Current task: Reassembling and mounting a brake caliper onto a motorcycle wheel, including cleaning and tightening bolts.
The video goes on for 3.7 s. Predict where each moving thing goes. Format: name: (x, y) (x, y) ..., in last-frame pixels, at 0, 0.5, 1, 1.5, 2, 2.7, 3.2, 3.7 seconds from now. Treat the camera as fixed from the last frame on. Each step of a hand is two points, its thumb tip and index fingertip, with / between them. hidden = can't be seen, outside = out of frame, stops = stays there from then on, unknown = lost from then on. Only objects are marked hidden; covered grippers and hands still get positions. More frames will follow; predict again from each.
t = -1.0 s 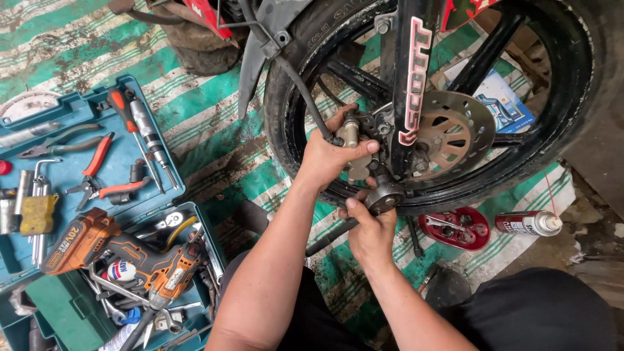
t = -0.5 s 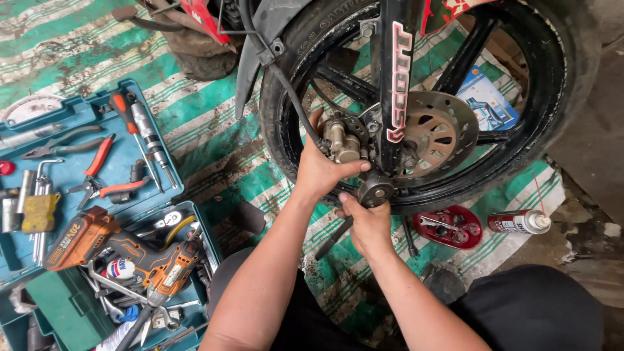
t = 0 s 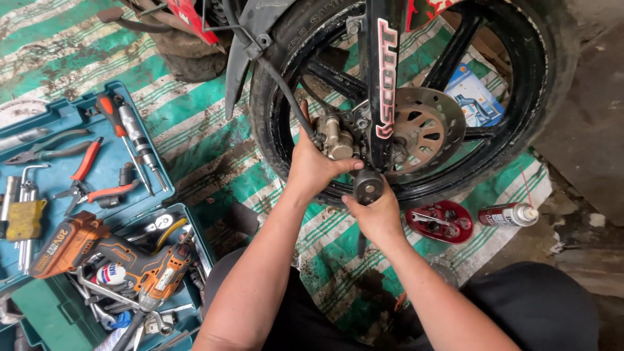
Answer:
ratchet wrench with black handle: (366, 205) (375, 197) (382, 191) (338, 201) (347, 205) (364, 197) (363, 201) (342, 198)
left hand: (365, 163)/(300, 101) (365, 166)/(308, 99) (365, 167)/(306, 99) (363, 167)/(308, 98) (363, 164)/(311, 97) (361, 164)/(312, 98) (360, 165)/(309, 97) (362, 163)/(315, 96)
right hand: (344, 196)/(361, 191) (349, 204)/(368, 189) (386, 197)/(387, 178) (319, 184)/(331, 184) (328, 194)/(337, 188) (344, 201)/(355, 196) (339, 198)/(353, 193) (323, 184)/(334, 181)

